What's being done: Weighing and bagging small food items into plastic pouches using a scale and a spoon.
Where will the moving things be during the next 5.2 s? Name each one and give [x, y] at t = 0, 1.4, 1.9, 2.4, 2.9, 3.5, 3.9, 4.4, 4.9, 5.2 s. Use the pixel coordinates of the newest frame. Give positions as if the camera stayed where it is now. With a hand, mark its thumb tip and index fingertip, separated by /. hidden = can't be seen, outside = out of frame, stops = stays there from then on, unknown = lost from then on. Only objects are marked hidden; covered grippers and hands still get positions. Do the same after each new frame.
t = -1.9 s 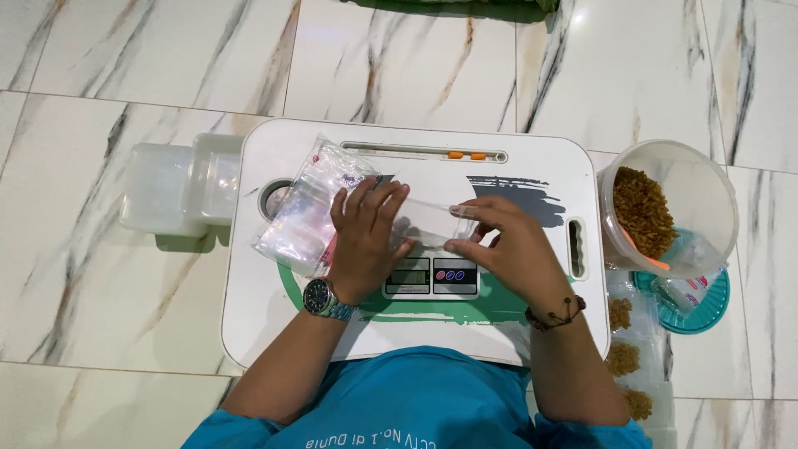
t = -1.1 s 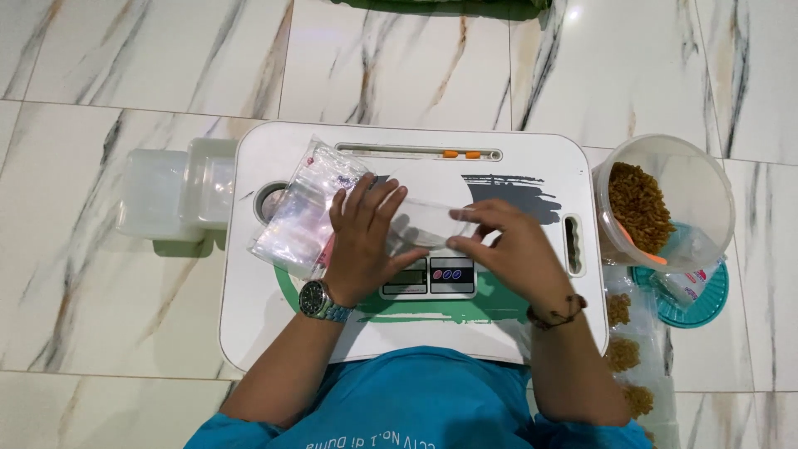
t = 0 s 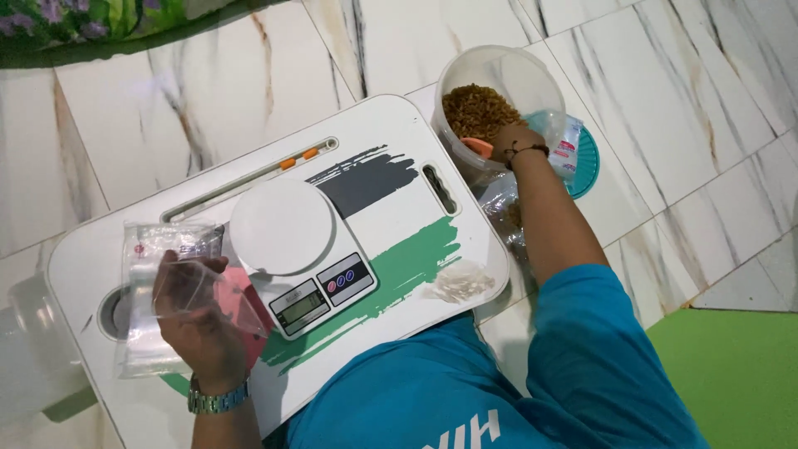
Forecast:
orange plastic spoon: [480, 147] [486, 102] [476, 103] [476, 106] [474, 104] [317, 132] [84, 308] outside [311, 115] [489, 89]
clear plastic pouch: [212, 303] [213, 304] [213, 303] [213, 304] [209, 300] [218, 322] [222, 333] [210, 331] [226, 327] [213, 336]
left hand: [199, 314]/[171, 251] [188, 316]/[172, 254] [189, 314]/[171, 253] [188, 313]/[170, 253] [193, 308]/[176, 249] [156, 319]/[219, 260] [149, 330]/[239, 272] [126, 321]/[216, 265] [131, 322]/[242, 256] [109, 335]/[214, 260]
right hand: [491, 137]/[500, 144] [505, 112]/[503, 121] [502, 117]/[499, 124] [503, 118]/[501, 130] [502, 115]/[502, 119] [391, 111]/[383, 107] [218, 197]/[217, 198] [156, 226]/[161, 225] [382, 115]/[374, 108] [515, 102]/[521, 93]

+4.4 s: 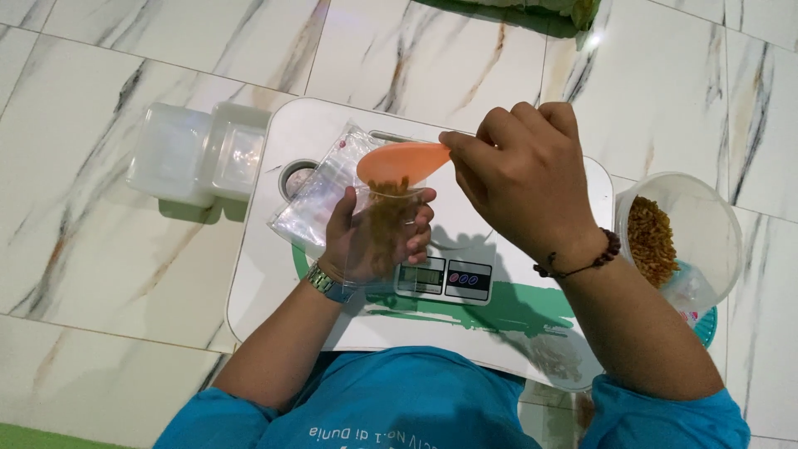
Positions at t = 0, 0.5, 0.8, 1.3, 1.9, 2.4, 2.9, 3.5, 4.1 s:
orange plastic spoon: [407, 162] [583, 134] [679, 202] [624, 247] [651, 265] stops
clear plastic pouch: [380, 237] [381, 243] [382, 242] [387, 241] [403, 239] [430, 201] [437, 196] [460, 192] [455, 194]
left hand: [349, 189]/[428, 194] [345, 192]/[432, 199] [347, 191]/[431, 189] [352, 190]/[429, 177] [358, 199]/[417, 170] [426, 226]/[419, 216] [436, 230]/[425, 235] [401, 202]/[403, 186] [399, 200]/[401, 185]
right hand: [454, 140]/[455, 142] [615, 167]/[608, 158] [694, 227]/[701, 223] [653, 234]/[654, 237] [411, 260]/[412, 230] [428, 240]/[431, 230] [454, 220]/[450, 208] [476, 208]/[487, 186] [510, 181]/[501, 175]

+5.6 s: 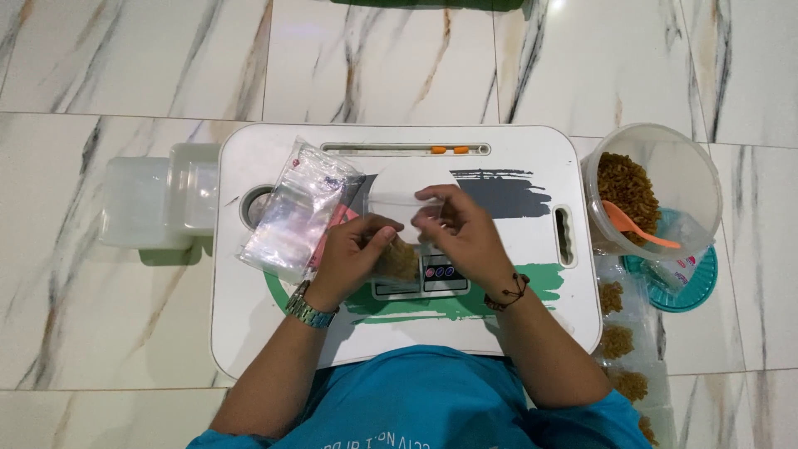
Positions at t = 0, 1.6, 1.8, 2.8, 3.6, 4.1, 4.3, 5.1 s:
pack of empty plastic pouches: [299, 210] [299, 210] [299, 210] [311, 197] [360, 214] [365, 209] [343, 192] [282, 218]
clear plastic pouch: [397, 243] [691, 314] [628, 322] hidden [610, 361] stops
clear plastic pouch: hidden hidden hidden hidden hidden [407, 196] [432, 150] [361, 225]
right hand: [421, 223]/[419, 197] [729, 331]/[736, 321] [645, 341]/[651, 335] [625, 215]/[653, 199] [391, 220]/[387, 213] [422, 191]/[420, 191] [476, 163]/[466, 169] [381, 246]/[375, 229]

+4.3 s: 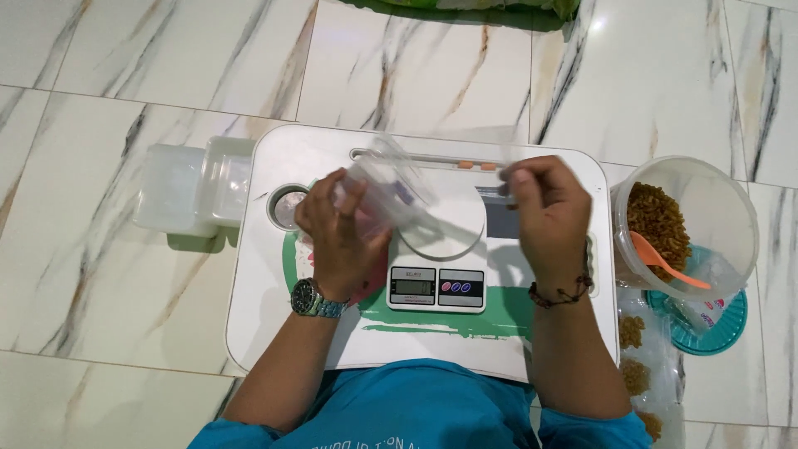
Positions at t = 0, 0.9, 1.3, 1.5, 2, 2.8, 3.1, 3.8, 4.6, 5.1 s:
pack of empty plastic pouches: [384, 190] [329, 200] stops
clear plastic pouch: [474, 156] [396, 223] [392, 217] [392, 217] [387, 215] [393, 209] [416, 226] [426, 244] [441, 234] [434, 247]
left hand: [394, 219]/[367, 179] [420, 252]/[407, 243] [406, 240]/[404, 245] [402, 237]/[404, 246] [408, 244]/[407, 258] [406, 240]/[401, 255] [441, 266]/[419, 211] [437, 266]/[434, 217] [423, 236]/[417, 199] [437, 259]/[434, 218]
right hand: [517, 171]/[506, 176] [414, 244]/[410, 228] [410, 252]/[404, 230] [412, 248]/[406, 227] [408, 246]/[410, 247] [412, 241]/[410, 234] [439, 236]/[419, 237] [438, 257]/[432, 239] [466, 260]/[462, 221] [452, 263]/[453, 234]

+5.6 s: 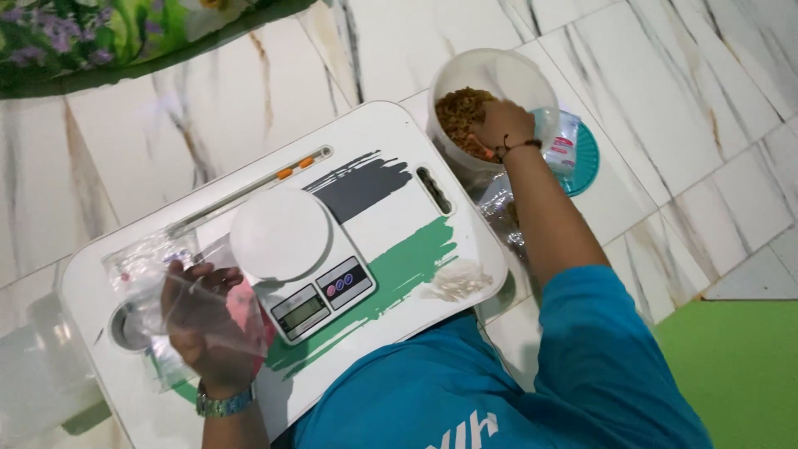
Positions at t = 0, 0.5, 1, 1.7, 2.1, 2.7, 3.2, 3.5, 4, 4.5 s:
orange plastic spoon: [487, 151] [477, 141] [467, 130] [466, 132] [469, 121] [339, 153] [154, 282] [124, 304] [395, 66] [459, 130]
clear plastic pouch: [214, 318] [211, 318] [222, 328] [225, 330] [220, 328] [224, 329] [232, 338] [226, 335] [220, 339] [221, 327]
left hand: [196, 327]/[178, 259] [175, 336]/[139, 275] [174, 338]/[169, 268] [139, 320]/[174, 279] [133, 319]/[159, 262] [151, 311]/[187, 261] [147, 318]/[208, 251] [145, 313]/[205, 263] [114, 335]/[180, 260] [111, 331]/[177, 250]
right hand: [476, 129]/[488, 124] [501, 146]/[505, 146] [498, 132]/[499, 143] [496, 133]/[493, 138] [502, 122]/[499, 130] [399, 131]/[396, 139] [245, 217]/[234, 219] [227, 237]/[199, 237] [448, 93]/[439, 79] [487, 137]/[486, 140]

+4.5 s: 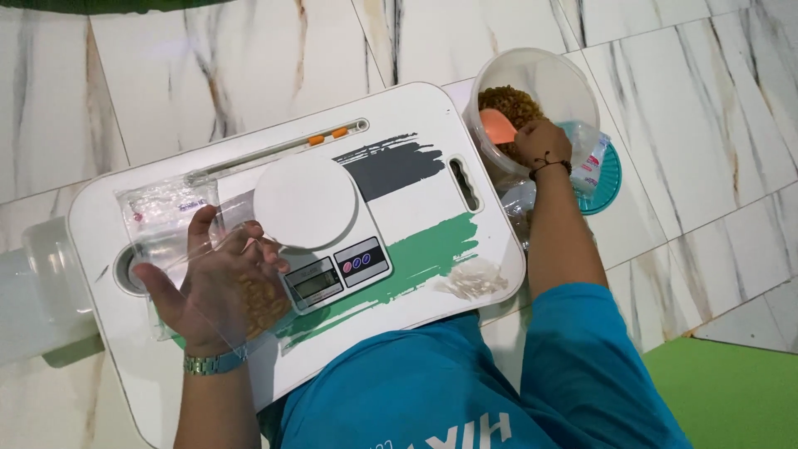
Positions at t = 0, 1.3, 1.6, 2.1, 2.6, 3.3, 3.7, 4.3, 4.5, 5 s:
orange plastic spoon: [499, 127] [355, 125] [182, 229] [256, 171] [512, 102] [502, 186] stops
clear plastic pouch: [246, 289] [248, 299] [250, 304] [254, 303] [248, 296] [251, 288] [272, 240] [288, 220] [288, 228] [276, 224]
left hand: [137, 276]/[210, 202] [160, 270]/[230, 209] [160, 266]/[236, 226] [159, 274]/[235, 217] [146, 272]/[224, 209] [144, 271]/[206, 212] [236, 275]/[259, 222] [293, 265]/[289, 243] [291, 264]/[289, 247] [287, 257]/[285, 252]
right hand: [524, 139]/[522, 142] [440, 114]/[427, 113] [316, 179]/[303, 173] [365, 158]/[346, 147] [543, 120]/[541, 114] [357, 199]/[364, 179] [289, 276]/[282, 244] [298, 251]/[294, 224] [294, 255]/[297, 249] [297, 269]/[317, 271]

